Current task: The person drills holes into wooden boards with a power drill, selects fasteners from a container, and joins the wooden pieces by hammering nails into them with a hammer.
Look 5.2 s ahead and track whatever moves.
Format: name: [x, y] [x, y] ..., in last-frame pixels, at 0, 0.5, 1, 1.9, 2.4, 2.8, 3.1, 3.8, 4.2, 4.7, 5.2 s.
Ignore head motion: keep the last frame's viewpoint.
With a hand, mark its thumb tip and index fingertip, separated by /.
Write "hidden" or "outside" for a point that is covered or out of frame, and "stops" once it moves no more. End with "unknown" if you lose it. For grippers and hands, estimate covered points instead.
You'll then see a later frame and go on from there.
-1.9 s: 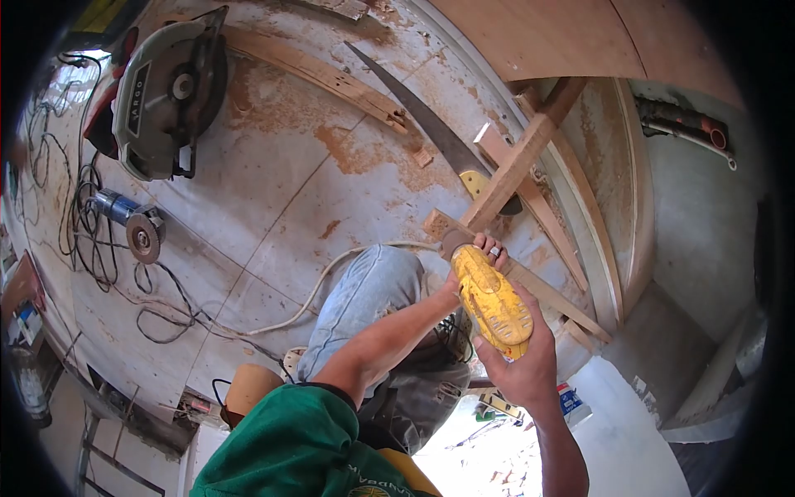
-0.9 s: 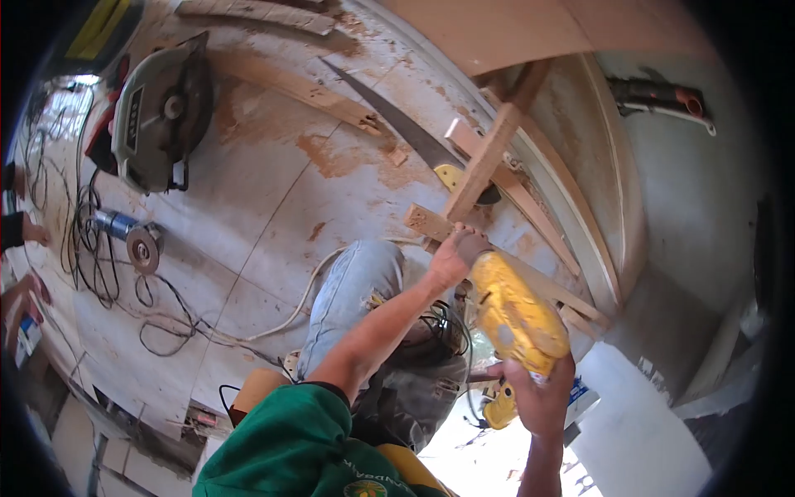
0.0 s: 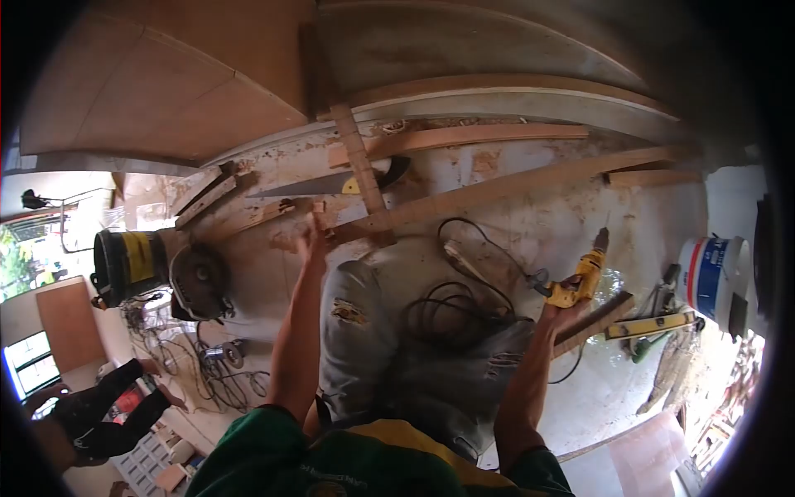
yellow power drill: [584, 276] [589, 276] [577, 303] stops
long wooden board: [484, 196] [501, 191] [506, 188] [549, 343] [539, 464] [549, 467] outside outside outside outside outside
short wooden board: [354, 149] [354, 149] [354, 149] [339, 138] [255, 378] [261, 448] [258, 432] [376, 406] [360, 415] [340, 384] [303, 309]
left hand: [312, 215]/[324, 223] [352, 215]/[352, 221] [341, 220]/[357, 219] [374, 227]/[340, 201] [220, 460]/[224, 420] outside outside outside outside outside outside
right hand: [592, 300]/[588, 276] [593, 297]/[582, 275] [465, 255]/[489, 234] [468, 369]/[444, 349] [502, 447]/[477, 465] [498, 442]/[475, 464] [510, 473]/outside [525, 486]/outside [520, 476]/outside outside [481, 458]/outside

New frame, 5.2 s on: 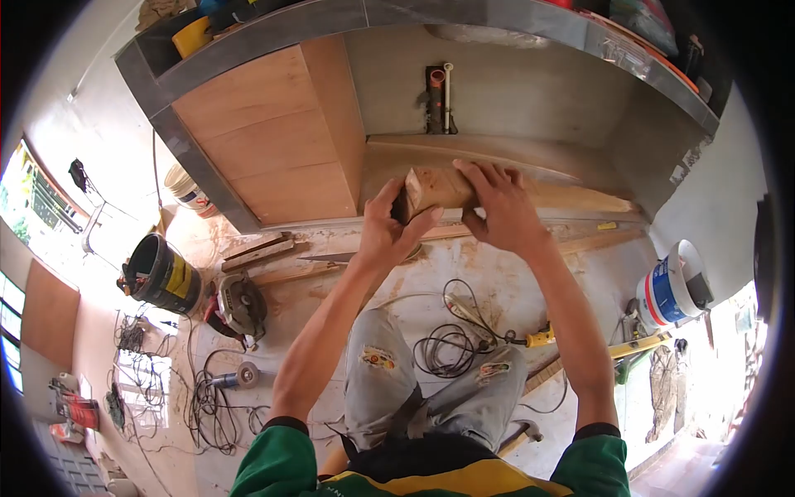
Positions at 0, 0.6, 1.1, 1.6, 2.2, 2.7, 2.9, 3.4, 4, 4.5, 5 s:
long wooden board: [519, 195] [526, 201] [529, 195] [510, 189] [526, 189] [514, 203] [482, 166] hidden hidden hidden hidden
short wooden board: [397, 224] [405, 240] [399, 254] [394, 244] [408, 239] [394, 245] [399, 248] [383, 267] [387, 261] [387, 262] [402, 248]
small clear and yellow plastic container: hidden hidden hidden hidden hidden hidden hidden [288, 471] [295, 462] [301, 462] [303, 463]
left hand: [439, 213]/[425, 190] [452, 223]/[435, 195] [447, 219]/[423, 185] [333, 476]/[336, 468] [330, 459]/[327, 449] [321, 473]/[320, 461] [329, 481]/[313, 462] [288, 485]/[282, 459] [296, 461]/[298, 448] [299, 444]/[311, 456] [341, 474]/[343, 463]
right hand: [473, 213]/[461, 166] [479, 216]/[455, 170] [458, 207]/[452, 163] [461, 199]/[445, 155] [456, 204]/[448, 158] [450, 198]/[445, 158] [472, 184]/[473, 153] [447, 185]/[433, 149] [449, 180]/[439, 150] [444, 183]/[440, 155] [471, 178]/[470, 150]

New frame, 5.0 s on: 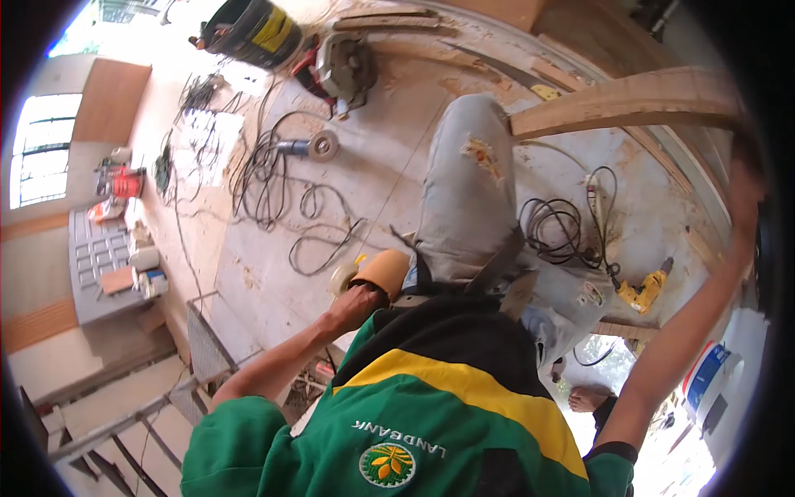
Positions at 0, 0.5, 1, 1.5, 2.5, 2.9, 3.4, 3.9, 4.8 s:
short wooden board: [621, 103] [651, 98] [651, 99] [649, 101] [656, 102] [635, 102] [629, 102] [628, 102] [605, 107]
left hand: [382, 311]/[390, 297] [375, 299]/[376, 296] [374, 304]/[376, 300] [374, 304]/[376, 299] [373, 298]/[381, 294] [384, 312]/[384, 307] [386, 305]/[384, 301] [392, 301]/[390, 296] [340, 289]/[359, 282]

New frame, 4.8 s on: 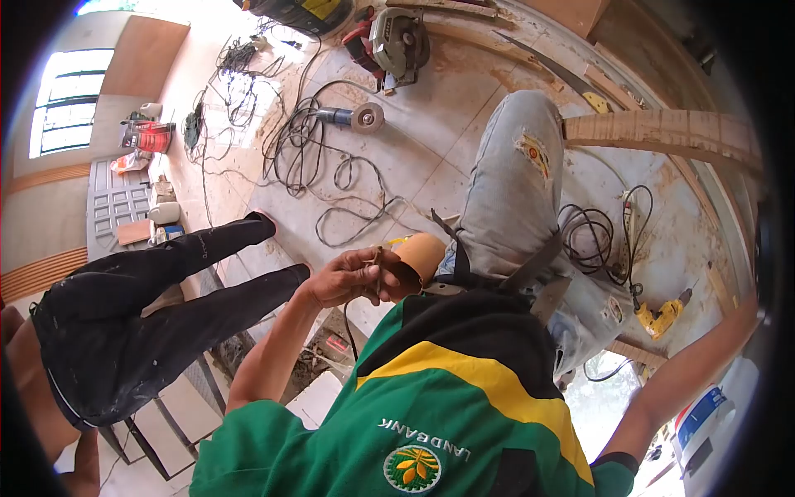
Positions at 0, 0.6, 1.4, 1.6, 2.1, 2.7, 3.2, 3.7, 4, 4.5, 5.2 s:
short wooden board: [665, 132] [658, 131] [676, 140] [680, 142] [680, 142] [680, 140] [671, 137] [681, 139] [705, 137] [735, 161] [742, 178]
metal nails: [378, 267] [380, 272] hidden hidden hidden hidden [380, 261] [388, 214] [524, 123] hidden hidden
left hand: [375, 267]/[395, 261] [384, 283]/[389, 283] [433, 264]/[432, 255] [433, 263]/[432, 257] [428, 265]/[430, 255] [423, 275]/[425, 254] [380, 263]/[388, 267] [383, 190]/[392, 193] [511, 102]/[528, 104] unknown

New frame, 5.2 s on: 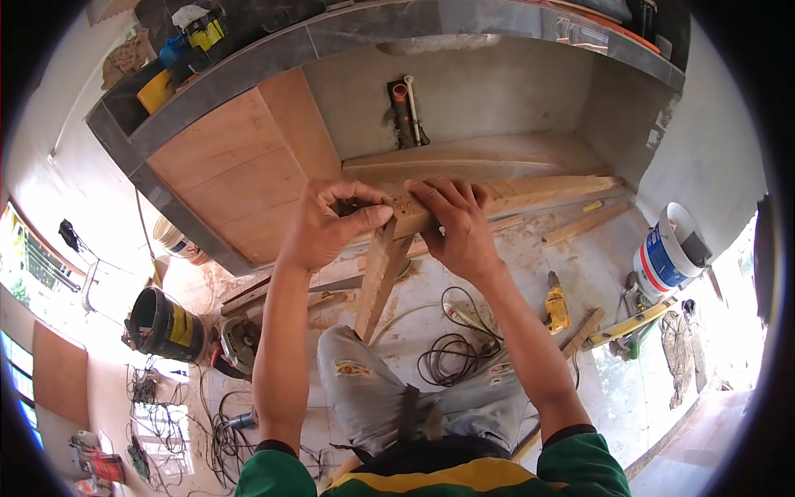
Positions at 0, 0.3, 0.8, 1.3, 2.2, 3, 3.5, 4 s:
long wooden board: [503, 196] [504, 195] [508, 197] [512, 201] [483, 200] [472, 199] [461, 201] [467, 205]
short wooden board: [379, 280] [379, 279] [384, 279] [394, 297] [403, 282] [387, 249] [386, 246] [378, 244]
metal nails: [373, 205] [370, 204] [391, 193] [374, 213] [364, 219] [368, 216] [367, 215] hidden
claw hammer with wooden handle: [527, 444] [527, 444] [527, 444] [527, 444] [527, 455] [528, 181] [496, 204] [487, 225]
left hand: [389, 211]/[387, 204] [383, 204]/[384, 199] [407, 196]/[407, 196] [400, 209]/[399, 202] [389, 206]/[387, 199] [400, 208]/[397, 200] [402, 210]/[399, 201] [419, 233]/[384, 208]
right hand: [428, 225]/[413, 184] [430, 225]/[414, 184] [428, 225]/[415, 185] [427, 232]/[423, 181] [532, 437]/[545, 439] [558, 195]/[538, 140] [525, 198]/[512, 152] [518, 228]/[503, 184]

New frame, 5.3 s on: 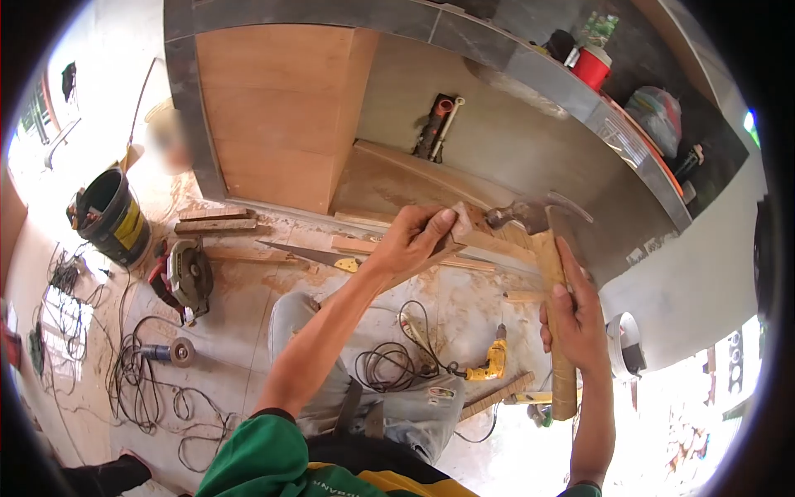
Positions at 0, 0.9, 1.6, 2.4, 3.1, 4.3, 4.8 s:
long wooden board: [515, 242] [535, 248] [524, 243] [514, 240] [526, 240] stops
short wooden board: [404, 267] [435, 235] [435, 236] stops
claw hammer with wooden handle: [554, 292] [566, 287] [589, 274] [573, 274] [643, 249] [649, 269] [644, 271]
left hand: [454, 213]/[450, 239] [476, 247]/[459, 218] [476, 245]/[460, 219] [476, 246]/[462, 219] [475, 246]/[461, 218] stops
right hand: [559, 283]/[560, 241] [563, 281]/[560, 242] [602, 267]/[592, 229] [602, 279]/[596, 241] [653, 258]/[650, 215] [649, 264]/[645, 227] [633, 278]/[629, 249]

